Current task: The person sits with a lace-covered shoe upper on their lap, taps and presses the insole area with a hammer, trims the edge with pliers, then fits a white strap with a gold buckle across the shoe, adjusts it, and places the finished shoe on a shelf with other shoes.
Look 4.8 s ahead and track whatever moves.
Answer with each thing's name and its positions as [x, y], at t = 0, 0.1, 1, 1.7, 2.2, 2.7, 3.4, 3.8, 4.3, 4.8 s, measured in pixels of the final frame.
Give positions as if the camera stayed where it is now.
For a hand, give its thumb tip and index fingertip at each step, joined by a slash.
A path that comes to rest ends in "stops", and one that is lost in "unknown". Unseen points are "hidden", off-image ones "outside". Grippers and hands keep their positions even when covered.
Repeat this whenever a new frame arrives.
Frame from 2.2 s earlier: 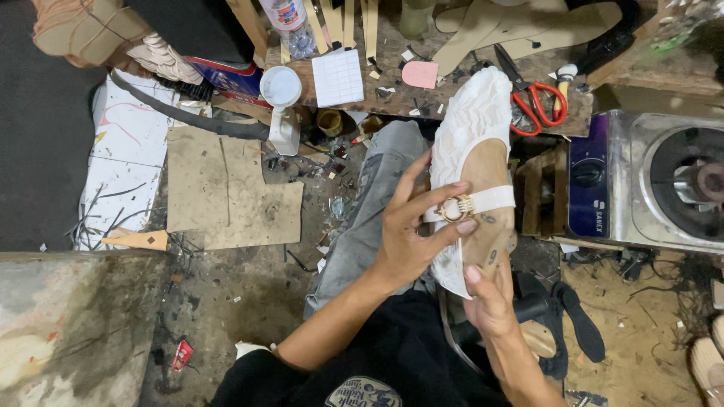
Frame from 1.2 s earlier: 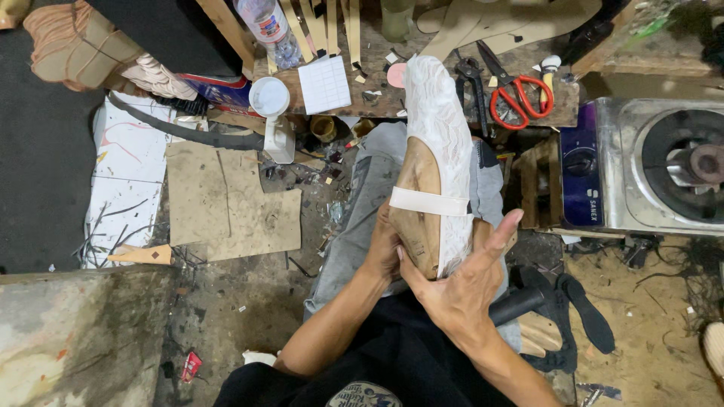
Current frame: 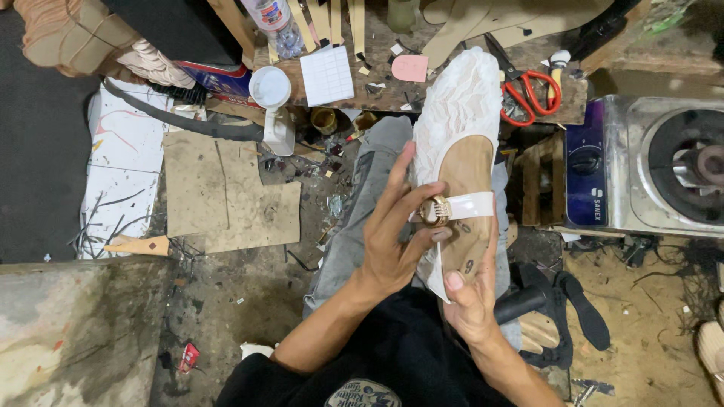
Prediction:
white lace shoe with gold buckle on a last: [458, 172] [457, 172] [438, 155] [416, 165] [427, 186] [449, 172] [440, 189] [431, 195] [442, 197] [446, 199]
left hand: [448, 226]/[436, 187] [441, 228]/[431, 191] [412, 200]/[425, 188] [415, 167]/[427, 154] [411, 181]/[426, 170] [419, 191]/[427, 167] [377, 171]/[406, 146] [394, 180]/[402, 143] [417, 195]/[408, 146] [421, 201]/[410, 147]
right hand: [446, 272]/[486, 198] [449, 277]/[484, 200] [390, 254]/[512, 218] [435, 243]/[481, 198] [428, 246]/[465, 200] [424, 244]/[488, 193] [455, 264]/[461, 212] [482, 235]/[423, 222] [476, 237]/[434, 245] [478, 235]/[435, 243]

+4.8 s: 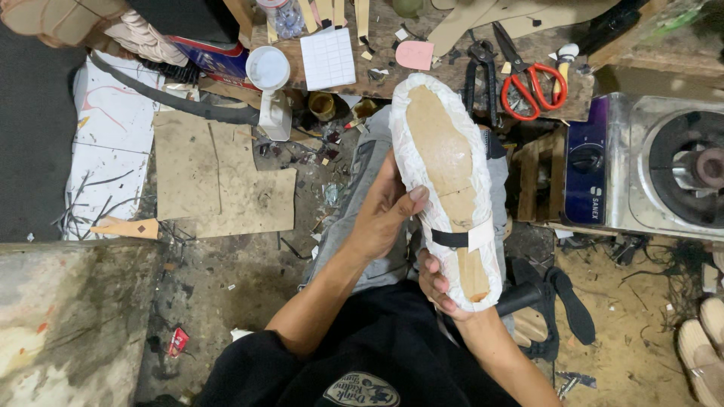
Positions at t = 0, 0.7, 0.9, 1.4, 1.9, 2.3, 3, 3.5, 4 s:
white lace shoe with gold buckle on a last: [448, 192] [450, 192] [462, 173] [426, 155] [446, 154] [425, 150] stops
left hand: [423, 194]/[413, 138] [417, 187]/[419, 144] [397, 173]/[416, 145] [377, 149]/[421, 136] [394, 171]/[390, 144] [390, 169]/[378, 149] [389, 175]/[378, 158] stops
right hand: [478, 230]/[434, 237] [483, 235]/[429, 239] [486, 233]/[439, 215] [422, 252]/[490, 178] [511, 185]/[509, 160] [495, 165]/[482, 148] stops

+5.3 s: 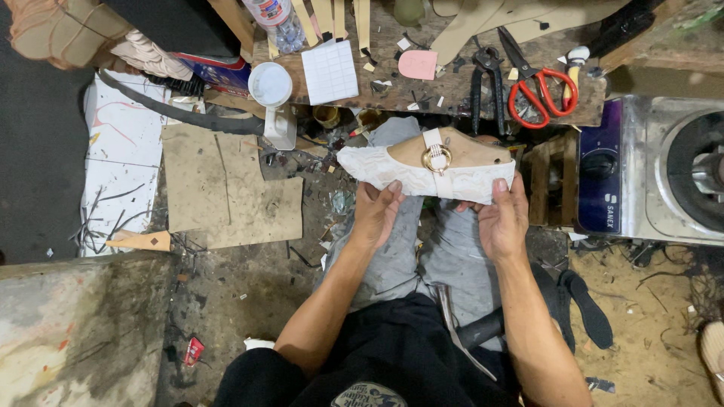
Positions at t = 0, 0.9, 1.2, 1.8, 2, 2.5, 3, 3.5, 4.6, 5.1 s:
white lace shoe with gold buckle on a last: [432, 165] [429, 172] [436, 209] outside outside outside outside outside outside outside
left hand: [395, 187]/[383, 168] [389, 185]/[381, 164] [393, 190]/[401, 163] [401, 182]/[414, 161] [400, 183]/[415, 163] [396, 183]/[410, 162] [400, 182]/[414, 162] [398, 182]/[412, 162] [397, 176]/[410, 156] [391, 175]/[404, 153]
right hand: [502, 181]/[492, 164] [490, 192]/[484, 171] [471, 247]/[469, 221] [693, 154]/[716, 106] outside outside outside outside [458, 198]/[452, 187] [454, 197]/[448, 186]

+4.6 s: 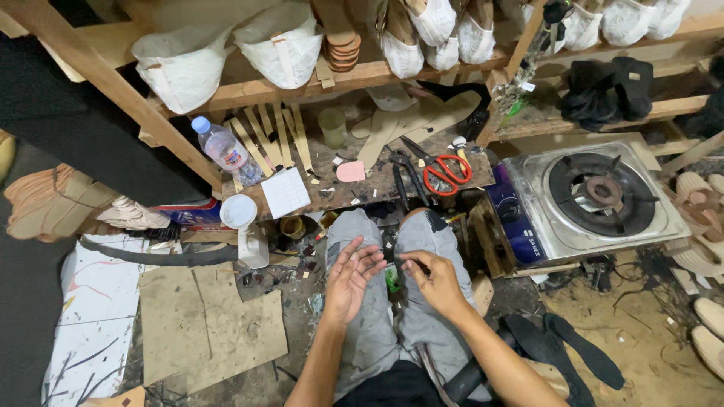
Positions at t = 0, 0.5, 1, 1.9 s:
left hand: [355, 256]/[362, 239] [349, 256]/[356, 238] [356, 257]/[363, 240] [311, 67]/[288, 19]

